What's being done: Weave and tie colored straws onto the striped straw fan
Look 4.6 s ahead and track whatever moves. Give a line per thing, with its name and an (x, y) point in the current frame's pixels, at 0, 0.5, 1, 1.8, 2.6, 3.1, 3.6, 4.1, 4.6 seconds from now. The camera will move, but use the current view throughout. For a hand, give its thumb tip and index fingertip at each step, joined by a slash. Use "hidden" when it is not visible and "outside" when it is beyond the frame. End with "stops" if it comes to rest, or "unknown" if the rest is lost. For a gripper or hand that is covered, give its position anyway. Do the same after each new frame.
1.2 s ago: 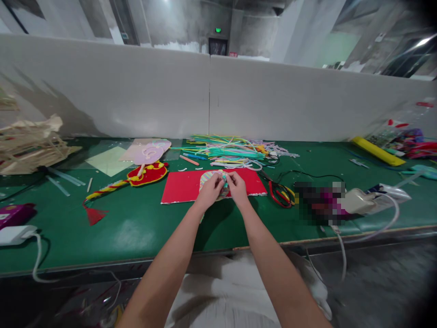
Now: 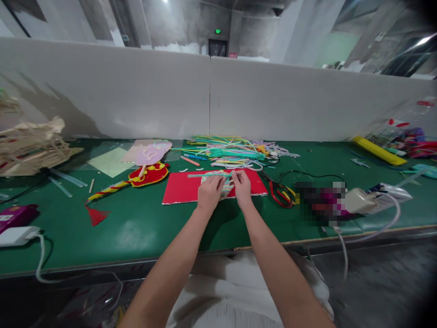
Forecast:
teal straw: (216, 176) (213, 173) (213, 173) (217, 173) (215, 172) (212, 172) (221, 185) (229, 177) (225, 177)
left hand: (224, 180)/(224, 180) (219, 176)/(219, 178) (221, 178)/(220, 180) (217, 177)/(218, 178) (217, 177)/(218, 177) (206, 171)/(213, 173) (221, 176)/(224, 171) (230, 176)/(228, 182) (222, 177)/(224, 175)
right hand: (235, 173)/(233, 177) (234, 173)/(227, 177) (227, 177)/(226, 178) (223, 180)/(223, 181) (222, 180)/(222, 182) (226, 179)/(222, 179) (233, 179)/(228, 172) (234, 176)/(229, 174) (229, 175)/(226, 175)

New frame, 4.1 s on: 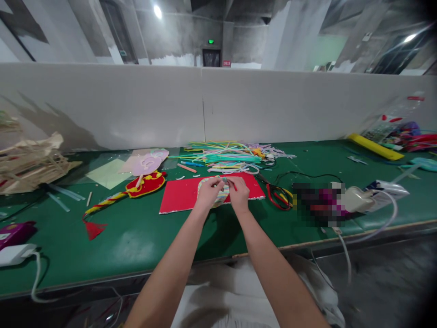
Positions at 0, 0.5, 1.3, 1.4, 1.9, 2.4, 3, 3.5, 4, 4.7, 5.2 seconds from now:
teal straw: (224, 183) (221, 182) (217, 186) (217, 187) (218, 188) (216, 194) (220, 192) (219, 194) (223, 197) stops
left hand: (225, 182)/(223, 188) (218, 183)/(219, 181) (214, 184)/(217, 185) (215, 185)/(218, 185) (216, 184)/(217, 185) (211, 180)/(213, 184) (211, 180)/(212, 183) (211, 181)/(212, 183) (216, 184)/(218, 185) stops
right hand: (229, 181)/(224, 179) (224, 181)/(221, 181) (220, 185)/(218, 186) (220, 185)/(217, 186) (221, 183)/(218, 184) (217, 185)/(217, 183) (219, 184)/(217, 179) (218, 185)/(216, 180) (221, 183)/(220, 182) stops

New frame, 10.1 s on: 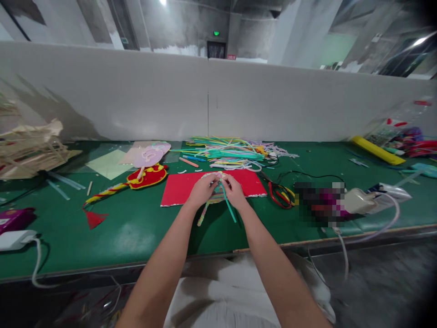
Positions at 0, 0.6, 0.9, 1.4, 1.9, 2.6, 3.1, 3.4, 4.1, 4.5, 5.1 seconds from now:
teal straw: (225, 198) (219, 195) (221, 192) (216, 189) (219, 186) (218, 188) (218, 189) (215, 187) (214, 174) (215, 175) (220, 175)
left hand: (217, 184)/(219, 183) (220, 183)/(219, 186) (217, 177)/(221, 180) (219, 178)/(218, 181) (218, 179)/(220, 180) (220, 179)/(220, 180) (220, 178)/(220, 183) (219, 178)/(219, 181) (219, 177)/(221, 180) (219, 177)/(219, 182) (213, 173)/(220, 173)
right hand: (223, 181)/(222, 185) (224, 180)/(222, 183) (227, 177)/(228, 181) (229, 175)/(227, 183) (227, 176)/(226, 182) (228, 176)/(226, 181) (227, 177)/(225, 181) (226, 178)/(225, 182) (231, 174)/(227, 179) (227, 176)/(225, 179) (226, 180)/(223, 179)

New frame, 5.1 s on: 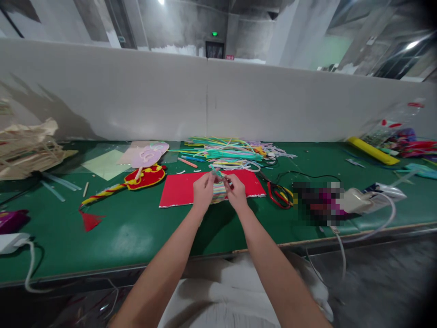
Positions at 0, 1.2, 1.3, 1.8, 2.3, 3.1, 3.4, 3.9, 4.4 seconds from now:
left hand: (213, 174)/(219, 173) (225, 177)/(224, 178) (225, 181)/(222, 181) (218, 182)/(219, 181) (215, 183)/(212, 185) (214, 179)/(214, 180) (217, 185)/(218, 180) (218, 186)/(219, 178) (215, 182)/(219, 179)

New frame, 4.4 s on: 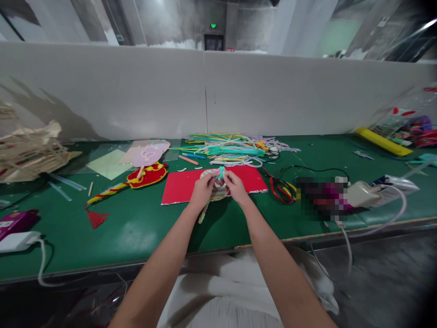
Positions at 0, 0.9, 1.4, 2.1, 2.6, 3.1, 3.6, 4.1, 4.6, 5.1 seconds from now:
teal straw: (221, 172) (220, 172) (218, 176) (216, 176) (215, 177) (216, 176) (217, 177) (217, 176) (214, 191) (214, 190)
left hand: (215, 179)/(219, 176) (216, 181)/(219, 178) (213, 182)/(217, 181) stops

